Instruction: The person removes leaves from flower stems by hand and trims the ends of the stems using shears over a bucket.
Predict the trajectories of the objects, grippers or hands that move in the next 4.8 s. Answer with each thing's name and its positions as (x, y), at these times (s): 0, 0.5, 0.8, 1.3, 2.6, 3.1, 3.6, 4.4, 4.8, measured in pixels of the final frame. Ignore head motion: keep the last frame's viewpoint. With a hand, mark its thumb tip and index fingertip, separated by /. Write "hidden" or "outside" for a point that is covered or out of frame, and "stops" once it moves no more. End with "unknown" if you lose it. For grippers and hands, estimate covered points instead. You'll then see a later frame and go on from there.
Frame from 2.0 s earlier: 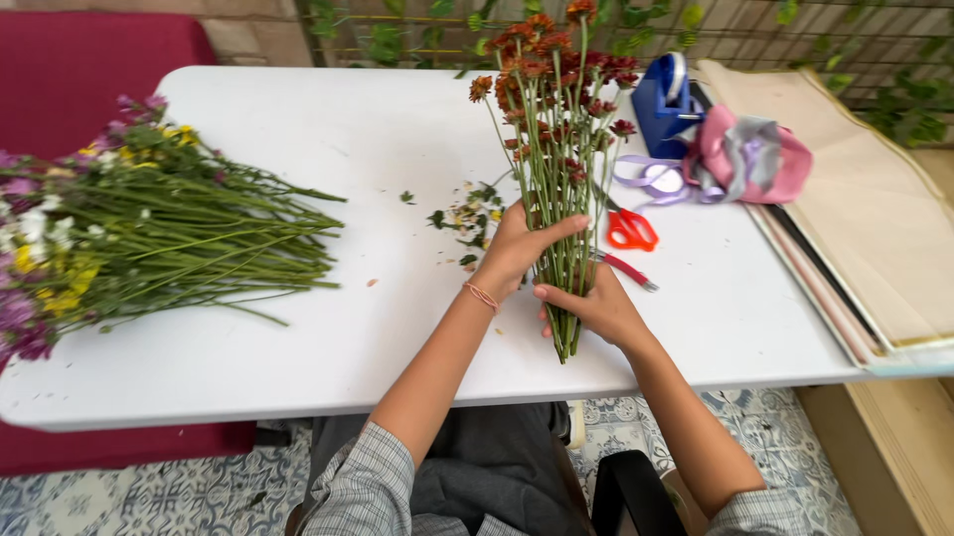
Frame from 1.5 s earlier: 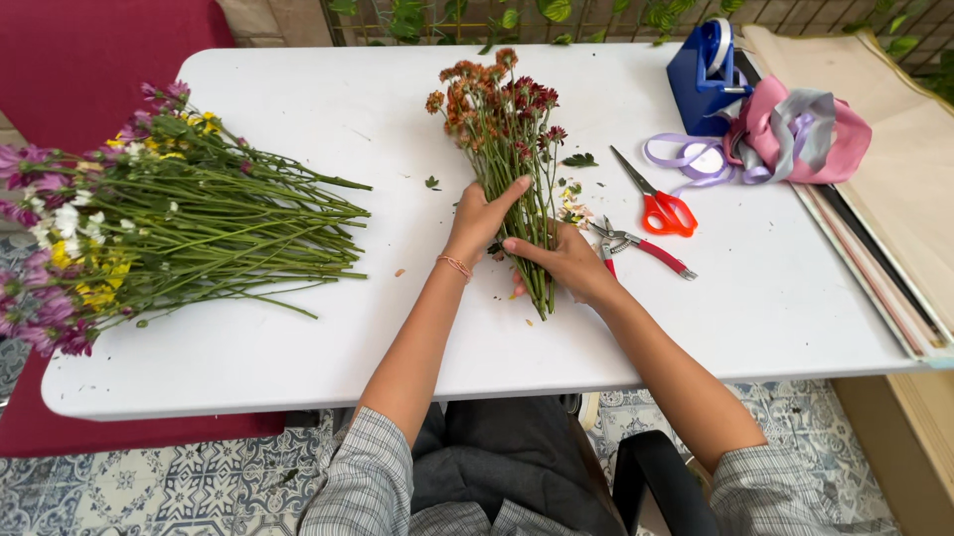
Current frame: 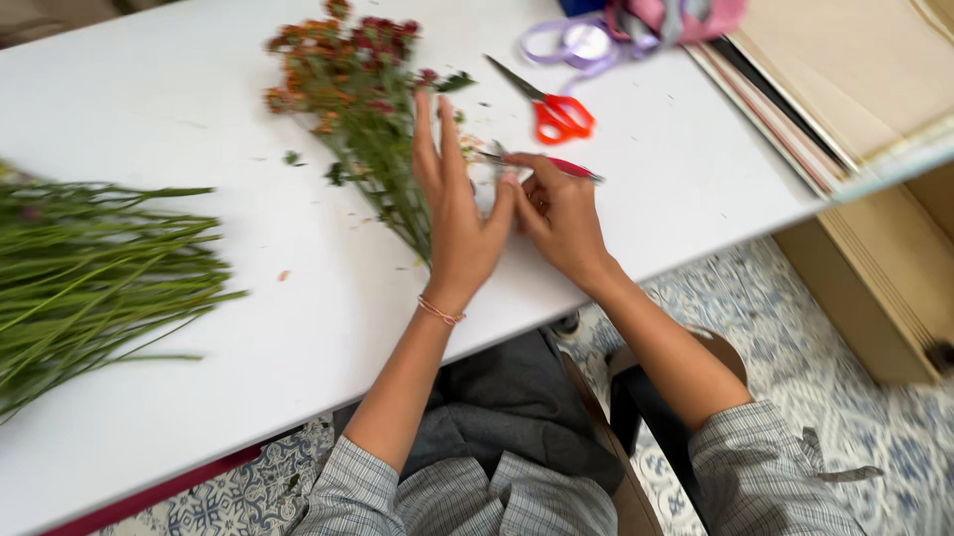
small sprigs with orange flower and pale buds: hidden hidden hidden hidden hidden hidden (706, 380) (671, 367) (667, 362)
left hand: (503, 166)/(442, 99) (804, 318)/(832, 268) (787, 370)/(816, 339) (676, 389)/(691, 378) (667, 379)/(683, 378) (652, 379)/(661, 377) (688, 392)/(694, 397) (665, 371)/(676, 384) (662, 365)/(671, 378)
right hand: (511, 181)/(503, 163) (802, 287)/(803, 268) (795, 372)/(798, 353) (693, 409)/(690, 395) (637, 410)/(635, 413) (649, 417)/(636, 398) (721, 393)/(715, 375) (609, 405)/(610, 397) (619, 410)/(615, 413)

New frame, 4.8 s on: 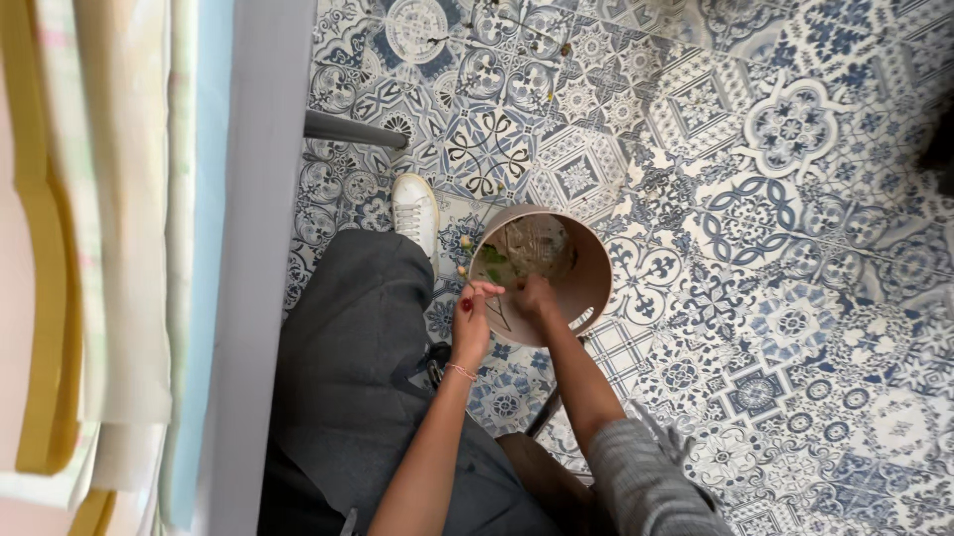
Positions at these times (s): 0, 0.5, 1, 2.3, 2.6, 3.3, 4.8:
small sprigs with orange flower and pale buds: (477, 280) (478, 291) (503, 282) (489, 275) (503, 248) (532, 277) (550, 314)
thin sprig with one dark red flower: (468, 305) (471, 300) (504, 295) (486, 290) (498, 275) hidden hidden
small purple flower sprig: hidden hidden hidden hidden (509, 251) (534, 269) hidden
left hand: (475, 289)/(495, 293) (487, 291)/(490, 285) (516, 294)/(532, 287) (500, 284)/(504, 271) (506, 274)/(498, 252) (544, 300)/(551, 286) (504, 288)/(485, 271)
right hand: (513, 287)/(513, 293) (558, 301)/(555, 307) (571, 298)/(570, 299) (522, 303)/(522, 295) (545, 293)/(539, 288) (535, 336)/(545, 293) (532, 314)/(537, 316)

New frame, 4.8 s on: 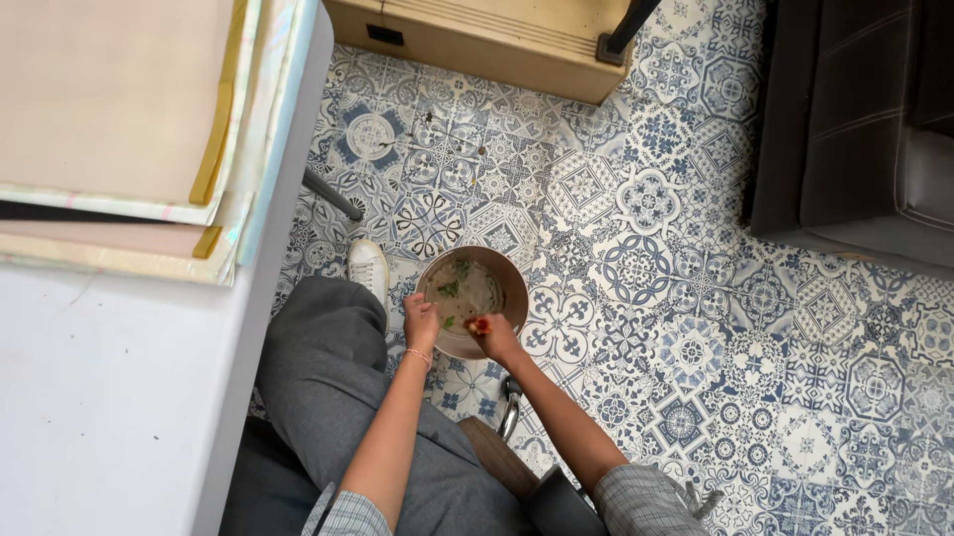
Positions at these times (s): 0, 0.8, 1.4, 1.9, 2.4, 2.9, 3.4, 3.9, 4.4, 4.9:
small sprigs with orange flower and pale buds: (479, 326) (504, 278) (482, 278) (495, 264) (299, 325) outside outside outside outside hidden
small purple flower sprig: hidden hidden (492, 262) (507, 249) (297, 274) outside hidden hidden hidden hidden
left hand: (439, 303)/(423, 293) (473, 315)/(479, 303) (476, 318)/(472, 309) (481, 311)/(481, 301) (339, 410)/(342, 386) outside outside outside outside unknown
right hand: (464, 326)/(468, 330) (476, 294)/(480, 296) (468, 310)/(472, 302) (473, 304)/(479, 296) (307, 391)/(319, 371) outside outside outside outside outside

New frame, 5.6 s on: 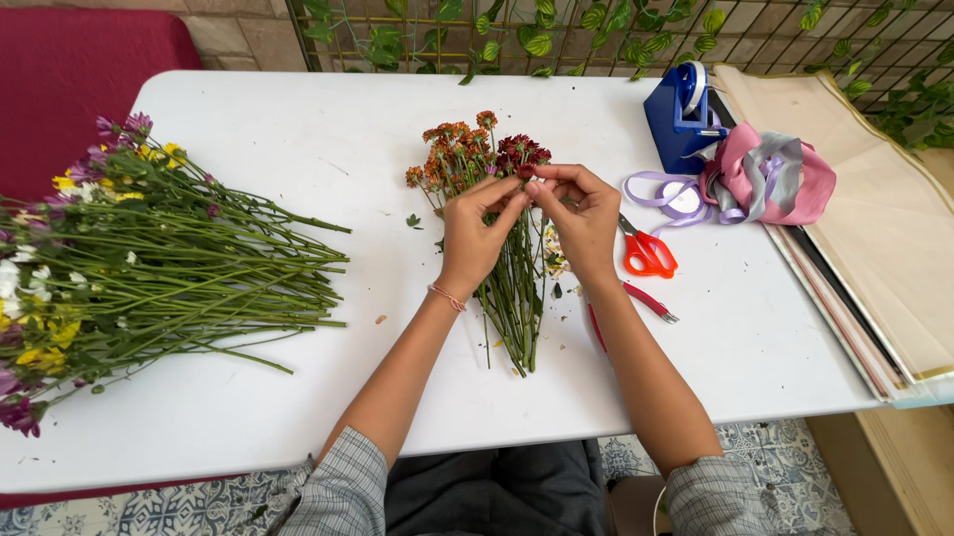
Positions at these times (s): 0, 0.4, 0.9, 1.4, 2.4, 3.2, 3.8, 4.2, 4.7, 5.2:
small sprigs with orange flower and pale buds: (489, 191) (490, 197) (494, 202) (484, 189) (442, 190) (461, 178) (479, 167) (474, 164) (472, 167) (473, 187)
thin sprig with one dark red flower: (528, 182) (535, 194) (538, 197) (530, 189) (379, 133) hidden hidden hidden hidden hidden
small purple flower sprig: hidden hidden hidden hidden hidden hidden hidden (539, 145) (504, 149) (510, 192)
left hand: (526, 192)/(531, 175) (524, 198)/(530, 181) (525, 202)/(536, 196) (512, 187)/(518, 174) (491, 227)/(473, 183) (500, 216)/(478, 186) (492, 189)/(488, 173) (473, 184)/(477, 174) (484, 196)/(469, 161) (496, 206)/(498, 189)
right hand: (528, 184)/(537, 171) (549, 187)/(546, 187) (557, 186)/(559, 186) (550, 199)/(553, 191) (423, 184)/(417, 177) (323, 210)/(309, 200) (494, 220)/(491, 207) (510, 223)/(515, 203) (494, 235)/(508, 218) (493, 236)/(497, 228)

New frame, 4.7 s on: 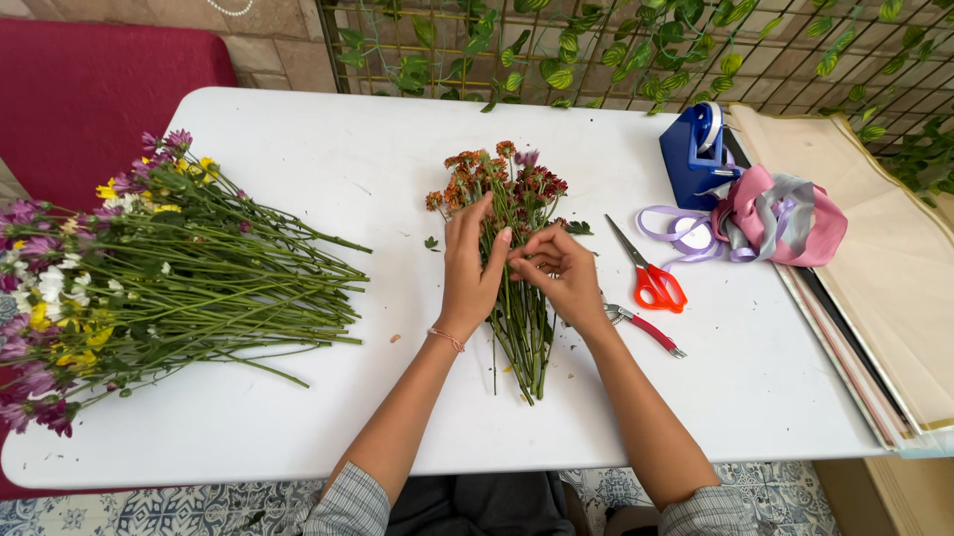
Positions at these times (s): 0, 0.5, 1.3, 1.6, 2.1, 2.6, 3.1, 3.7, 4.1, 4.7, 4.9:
small sprigs with orange flower and pale buds: (493, 201) (493, 219) (496, 212) (475, 215) (471, 217) (467, 219) (463, 221) (510, 211) (515, 196) (507, 211) (509, 214)
small purple flower sprig: (525, 186) (528, 227) (533, 230) (534, 210) (324, 196) (226, 241) stops
left hand: (503, 230)/(491, 195) (513, 239)/(517, 223) (520, 240)/(515, 218) (480, 235)/(488, 216) (505, 252)/(484, 235) (498, 244)/(492, 250) (475, 230)/(480, 229) (500, 244)/(503, 238) (481, 235)/(484, 218) (491, 239)/(489, 219) (496, 241)/(496, 222)
right hand: (510, 265)/(524, 250) (508, 265)/(513, 258) (513, 260)/(517, 250) (513, 252)/(521, 243) (359, 253)/(357, 242) (316, 270)/(313, 265) (463, 206)/(461, 198) (530, 224)/(530, 220) (547, 211)/(543, 196) (519, 232)/(524, 215) (523, 232)/(527, 218)

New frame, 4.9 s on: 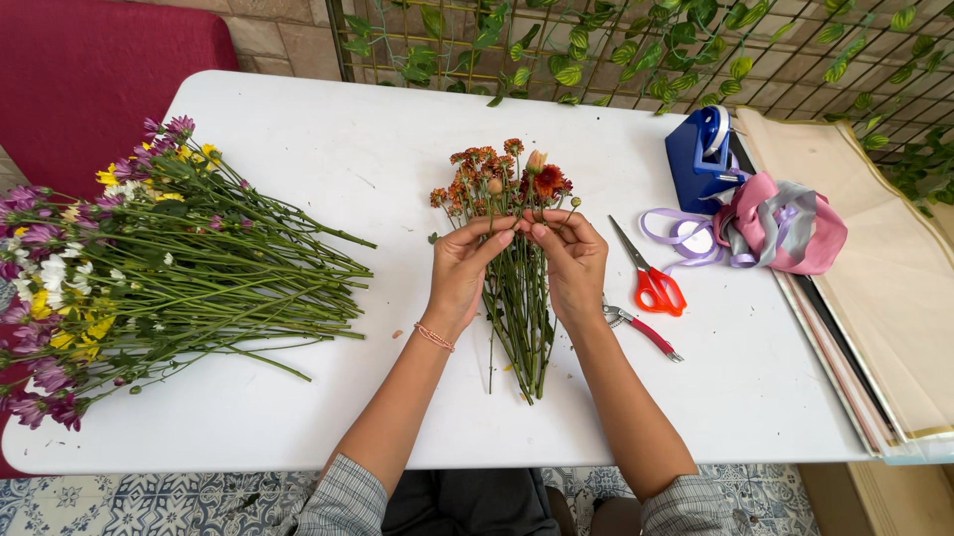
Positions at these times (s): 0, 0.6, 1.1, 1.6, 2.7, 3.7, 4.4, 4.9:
small sprigs with orange flower and pale buds: (526, 208) (514, 189) (498, 189) (349, 170) (146, 269) stops
branched dark red chrysanthemum stem: hidden hidden hidden hidden hidden (543, 267) (552, 266) (576, 223)
left hand: (511, 234)/(511, 216) (506, 226)/(502, 203) (489, 226)/(473, 175) (512, 259)/(511, 243) (529, 265)/(519, 266) (516, 264)/(524, 255) (519, 265)/(530, 251) (529, 257)/(548, 244)
right hand: (538, 226)/(542, 212) (526, 221)/(530, 214) (505, 219)/(510, 211) (380, 191)/(388, 176) (303, 251)/(279, 226) (546, 277)/(543, 271) (548, 307)/(557, 303) (561, 275)/(561, 263)

